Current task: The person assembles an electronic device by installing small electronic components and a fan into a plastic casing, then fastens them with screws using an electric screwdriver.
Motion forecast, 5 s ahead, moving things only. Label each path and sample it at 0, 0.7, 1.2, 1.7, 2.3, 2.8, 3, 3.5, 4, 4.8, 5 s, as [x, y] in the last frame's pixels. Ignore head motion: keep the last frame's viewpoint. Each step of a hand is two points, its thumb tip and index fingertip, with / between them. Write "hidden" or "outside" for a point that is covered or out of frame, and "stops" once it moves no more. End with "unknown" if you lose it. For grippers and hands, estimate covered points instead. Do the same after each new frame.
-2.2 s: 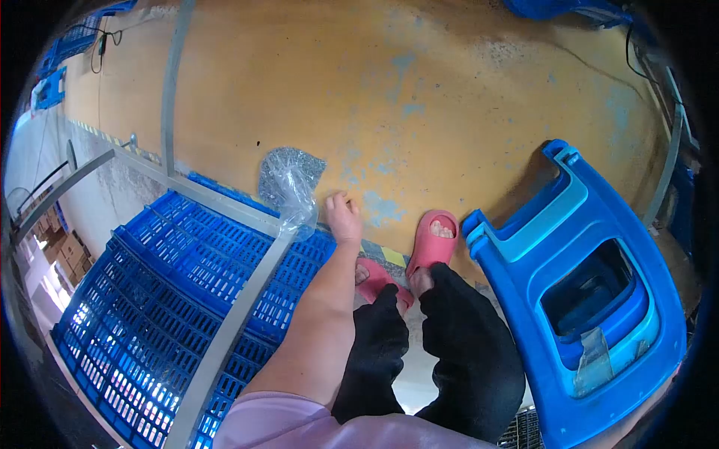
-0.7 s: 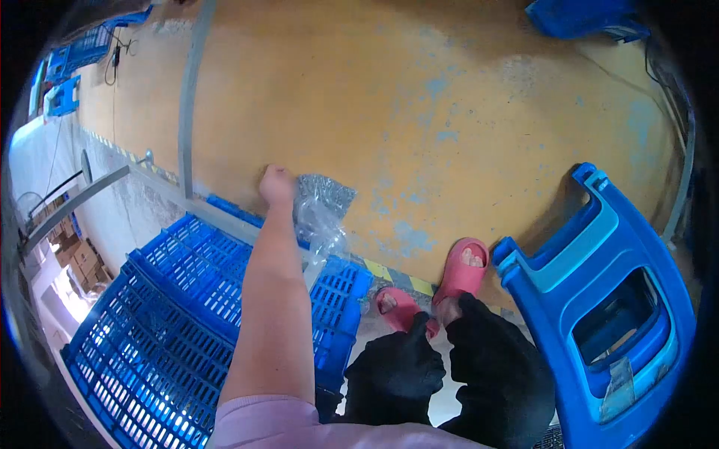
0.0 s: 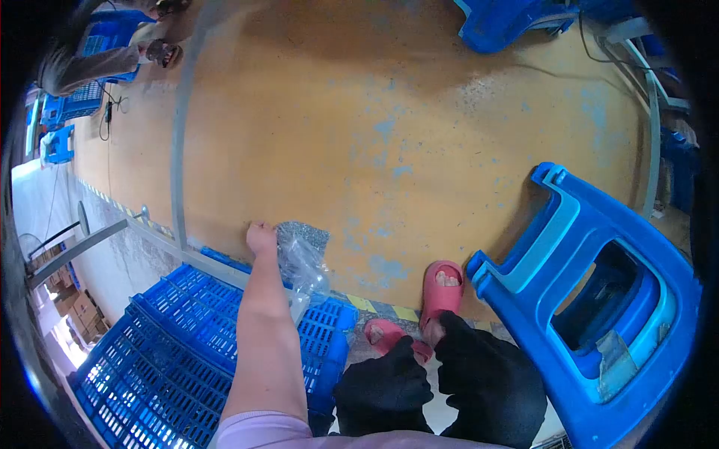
blue plastic stool stack: hidden [633, 342] [629, 362] hidden [564, 316] [574, 267] [555, 246] outside outside hidden hidden
left hand: [268, 224]/[266, 227] [494, 431]/[499, 434] unknown

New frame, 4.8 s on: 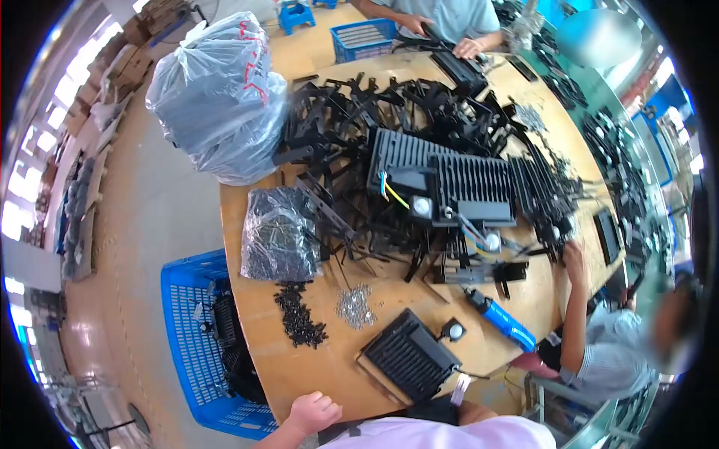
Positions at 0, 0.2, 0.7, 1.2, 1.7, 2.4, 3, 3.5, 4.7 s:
blue electric screwdriver: [502, 321] [502, 321] [502, 321] [502, 321] [502, 321] [502, 321] [495, 313] [537, 392] [484, 407]
left hand: [338, 408]/[328, 416] [340, 407]/[328, 415] [335, 413]/[330, 416] [333, 413]/[327, 414] [324, 396]/[319, 405] [298, 364]/[287, 357] [301, 363]/[298, 358] [300, 362]/[299, 358] [349, 320]/[344, 314]
right hand: [434, 387]/[443, 376] [437, 380]/[446, 372] [441, 373]/[447, 368] [454, 384]/[457, 381] [464, 391]/[465, 389] [519, 391]/[517, 387] [509, 345]/[516, 323] [529, 418]/[530, 387] [486, 429]/[476, 401]

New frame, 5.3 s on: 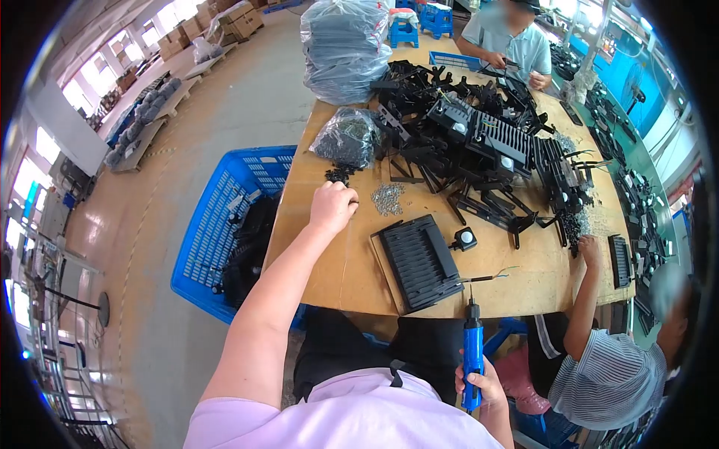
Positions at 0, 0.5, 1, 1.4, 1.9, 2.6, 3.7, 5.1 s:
blue electric screwdriver: [473, 357] [482, 358] [454, 376] [456, 382] [461, 382] [464, 380] [460, 377] [443, 365]
black U-shaped mounting bracket: [383, 276] [383, 276] [383, 276] [383, 276] [383, 276] [383, 276] [378, 255] [376, 256]
small black screw: hidden [363, 196] [429, 305] [436, 314] [444, 320] [446, 304] [437, 310] [425, 298]
left hand: [354, 206]/[352, 200] [363, 199]/[362, 197] [422, 296]/[428, 292] [432, 310]/[438, 304] [444, 311]/[446, 308] [440, 302]/[441, 306] [416, 305]/[415, 299] [414, 305]/[413, 299]
right hand: [470, 378]/[464, 352] [467, 384]/[475, 358] [443, 413]/[447, 381] [447, 417]/[447, 386] [456, 417]/[450, 387] [458, 412]/[452, 383] [453, 405]/[450, 379] [438, 394]/[438, 372]

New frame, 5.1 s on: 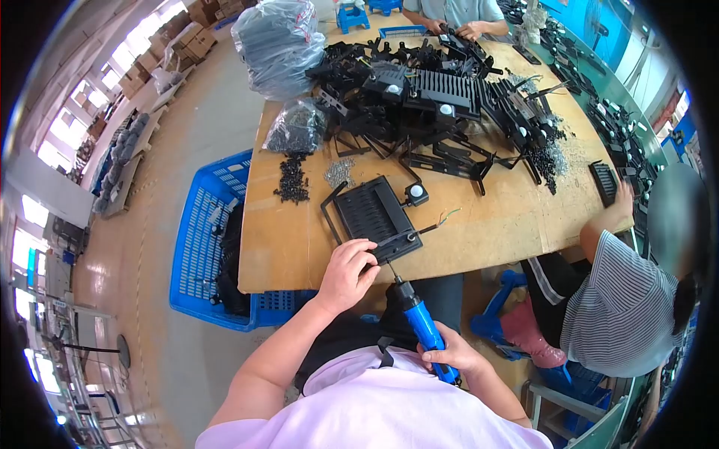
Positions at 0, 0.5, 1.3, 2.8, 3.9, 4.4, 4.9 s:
black U-shaped mounting bracket: [334, 230] [337, 245] [337, 245] [337, 245] [330, 226] stops
left hand: [376, 269]/[372, 264] [354, 174]/[354, 170] [354, 175]/[354, 172] [341, 170]/[341, 168] [374, 256]/[373, 252] [373, 258]/[375, 256] [376, 266]/[378, 255]

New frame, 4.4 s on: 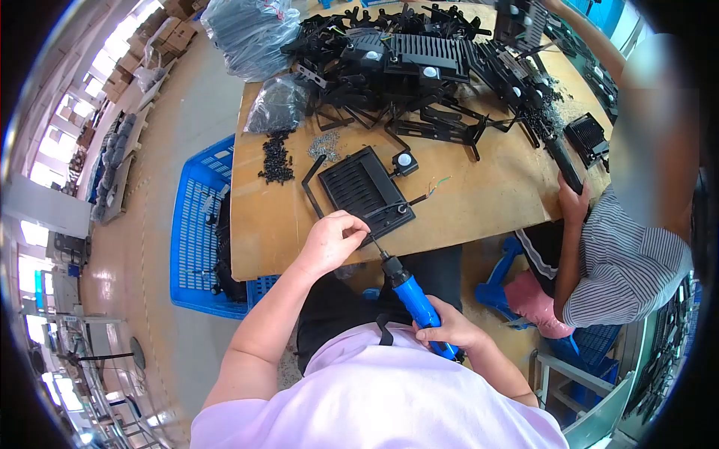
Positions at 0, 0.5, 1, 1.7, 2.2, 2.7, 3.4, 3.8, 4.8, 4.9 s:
blue electric screwdriver: [417, 303] [417, 302] [417, 304] [426, 300] [425, 298] [426, 299] [424, 297] [425, 296] [479, 304] [485, 299]
black U-shaped mounting bracket: [316, 205] [317, 209] [319, 209] [337, 204] [336, 204] [328, 188] [330, 155] [327, 155] [327, 206] [328, 215]
small black screw: [372, 236] [372, 236] [374, 237] [391, 233] [390, 231] [388, 228] [386, 225] [386, 223] hidden hidden
left hand: [361, 235]/[363, 232] [365, 242]/[367, 230] [363, 239]/[366, 232] [385, 235]/[389, 229] [376, 239]/[381, 230] [362, 215]/[366, 208] [380, 191]/[388, 176] [383, 196]/[391, 182] [410, 235]/[399, 214] [407, 246]/[400, 234]
right hand: [414, 337]/[413, 308] [415, 338]/[412, 306] [414, 336]/[412, 306] [426, 331]/[420, 305] [426, 330]/[419, 305] [424, 330]/[419, 304] [424, 322]/[414, 304] [425, 317]/[410, 306] [467, 329]/[470, 307] [470, 325]/[473, 300]

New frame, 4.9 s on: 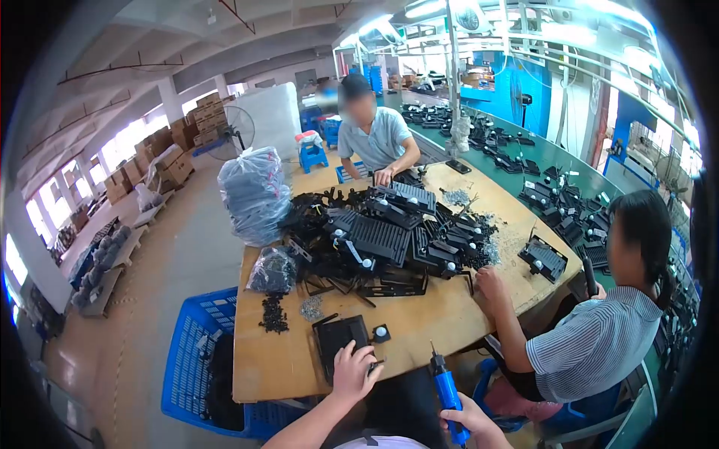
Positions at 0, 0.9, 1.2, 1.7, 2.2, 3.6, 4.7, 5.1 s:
blue electric screwdriver: [449, 396] [420, 376] [424, 377] [424, 380] [403, 391] [403, 412] [425, 401] [428, 402]
black U-shaped mounting bracket: [319, 354] [349, 324] [349, 325] [349, 325] [349, 325] [349, 325] [350, 325] [359, 337]
small black screw: hidden hidden hidden hidden [304, 338] [349, 369] [381, 348] [386, 351]
left hand: [380, 372]/[373, 363] [308, 354]/[309, 340] [278, 319]/[276, 312] [286, 311]/[284, 311] [298, 339]/[302, 336] [342, 369]/[347, 366] [361, 353]/[357, 334] [363, 393]/[364, 365]
right hand: [440, 416]/[441, 402] [412, 392]/[416, 379] [418, 393]/[420, 379] [415, 397]/[422, 386] [407, 422]/[402, 399] [418, 440]/[397, 421] [432, 426]/[417, 406] [431, 425]/[422, 409]

